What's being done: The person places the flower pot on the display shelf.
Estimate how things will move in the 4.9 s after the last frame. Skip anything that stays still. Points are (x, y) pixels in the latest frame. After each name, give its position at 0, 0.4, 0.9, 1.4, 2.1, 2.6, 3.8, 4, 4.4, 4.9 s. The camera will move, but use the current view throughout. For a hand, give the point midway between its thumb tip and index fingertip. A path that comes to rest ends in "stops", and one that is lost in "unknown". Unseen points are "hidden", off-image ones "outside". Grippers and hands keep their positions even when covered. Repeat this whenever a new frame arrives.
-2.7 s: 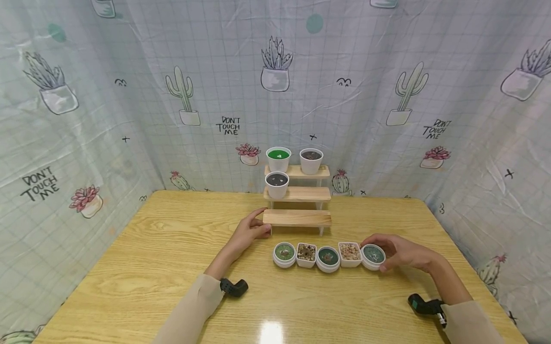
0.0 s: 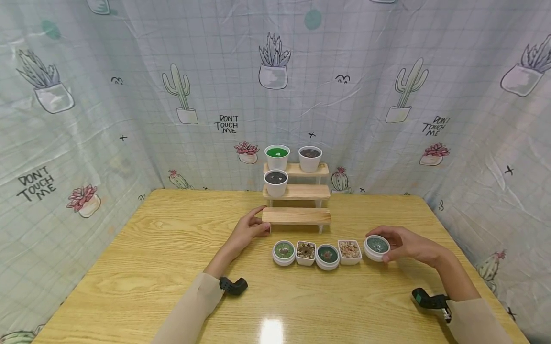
round white pot with blue-green filling: (377, 247) (377, 246) (378, 245) (378, 244) (377, 240) (376, 237) (374, 231) stops
right hand: (373, 247) (374, 246) (375, 245) (375, 243) (375, 239) (373, 236) (370, 229) stops

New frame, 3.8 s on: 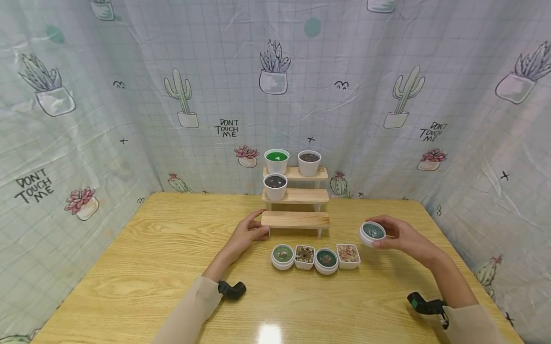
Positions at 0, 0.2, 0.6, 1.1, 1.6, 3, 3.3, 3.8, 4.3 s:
round white pot with blue-green filling: (372, 234) (372, 232) (372, 231) (372, 230) (369, 228) (357, 218) (356, 217) (352, 216) (349, 214)
right hand: (368, 232) (369, 231) (368, 229) (368, 228) (365, 226) (354, 216) (352, 215) (348, 215) (345, 213)

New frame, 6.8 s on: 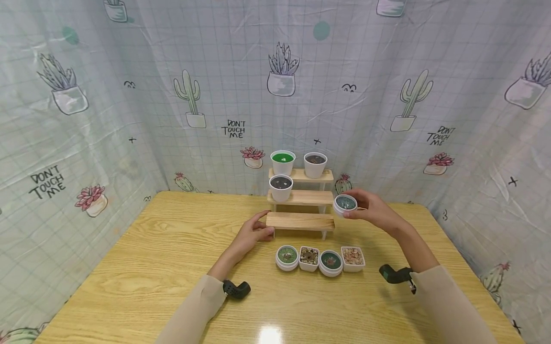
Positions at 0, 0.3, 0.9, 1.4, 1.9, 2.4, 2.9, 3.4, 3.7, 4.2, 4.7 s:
round white pot with blue-green filling: (345, 205) (343, 203) (337, 200) (331, 198) (324, 194) (315, 194) (309, 193) (306, 191) stops
right hand: (341, 205) (339, 203) (333, 199) (326, 197) (319, 194) (311, 192) (306, 190) stops

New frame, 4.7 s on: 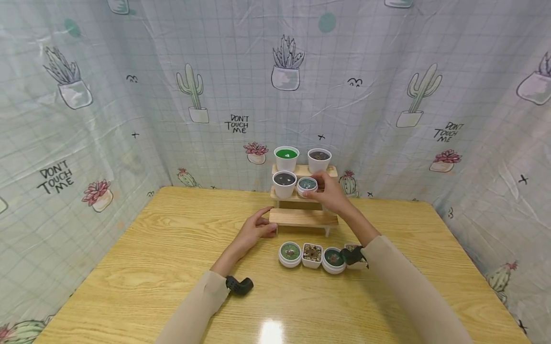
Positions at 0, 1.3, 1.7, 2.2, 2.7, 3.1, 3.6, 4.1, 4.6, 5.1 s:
right hand: (306, 186) (307, 186) (308, 185) (325, 190) (340, 213) (347, 232) (348, 244) (349, 248) (348, 252) (348, 257)

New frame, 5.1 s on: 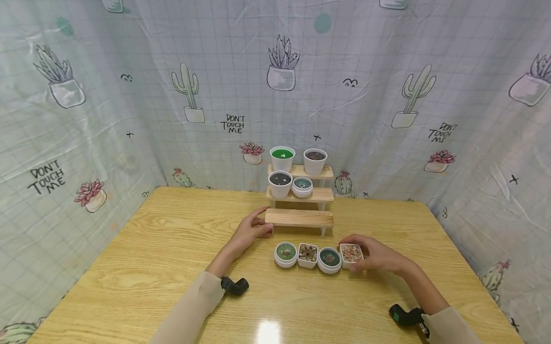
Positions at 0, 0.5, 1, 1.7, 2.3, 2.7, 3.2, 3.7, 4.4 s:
square white pot with pinkish pebbles: (351, 255) (351, 255) (352, 255) (353, 253) (354, 252) (355, 252) (355, 250) (356, 247) (357, 244)
right hand: (343, 257) (344, 257) (344, 257) (346, 255) (346, 254) (347, 253) (348, 250) (349, 247) (350, 244)

